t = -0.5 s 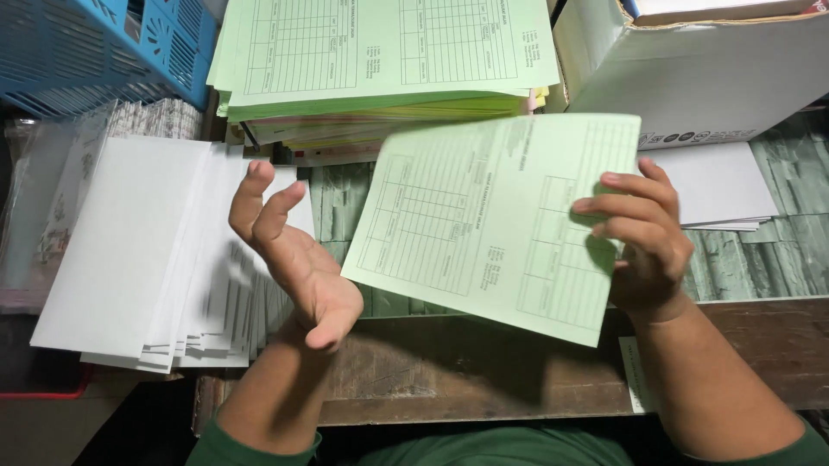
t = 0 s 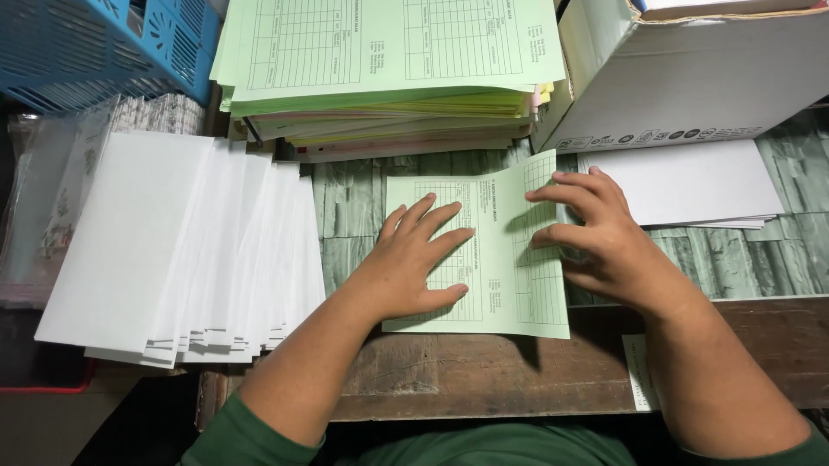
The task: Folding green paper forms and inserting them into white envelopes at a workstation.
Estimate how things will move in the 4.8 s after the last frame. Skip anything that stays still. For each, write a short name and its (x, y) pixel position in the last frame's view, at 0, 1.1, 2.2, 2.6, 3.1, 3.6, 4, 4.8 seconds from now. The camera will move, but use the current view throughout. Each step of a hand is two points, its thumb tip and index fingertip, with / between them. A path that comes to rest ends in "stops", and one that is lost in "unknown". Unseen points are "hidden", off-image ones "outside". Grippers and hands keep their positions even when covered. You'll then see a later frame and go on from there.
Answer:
green paper form: (477, 252) (462, 260) (453, 257) (453, 257) (454, 256) (454, 257) (453, 259) (459, 253)
left hand: (465, 290)/(471, 235) (434, 257)/(437, 200) (462, 290)/(454, 208) (464, 295)/(454, 206) (467, 299)/(453, 207) (468, 299)/(451, 208) (467, 300)/(453, 205) (474, 306)/(440, 177)
right hand: (554, 263)/(536, 245) (500, 286)/(480, 211) (487, 302)/(481, 213) (487, 311)/(479, 220) (489, 312)/(482, 217) (485, 285)/(488, 209) (546, 441)/(522, 350) (488, 251)/(525, 160)

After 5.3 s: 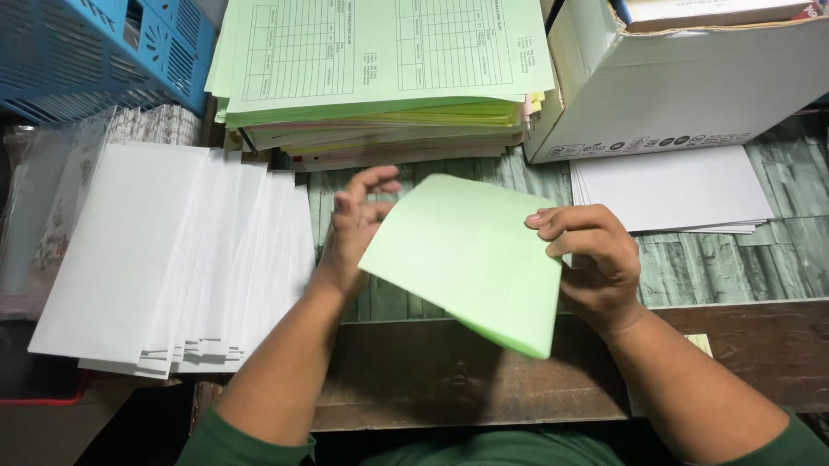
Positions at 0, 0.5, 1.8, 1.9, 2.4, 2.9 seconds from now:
green paper form: (469, 259) (443, 251) (467, 256) stops
left hand: (340, 200)/(388, 167) (408, 236)/(391, 234) (463, 296)/(470, 240) (462, 299)/(470, 243) (460, 302)/(469, 244) (462, 302)/(476, 237)
right hand: (522, 262)/(542, 252) (533, 238)/(502, 220) (496, 301)/(491, 215) stops

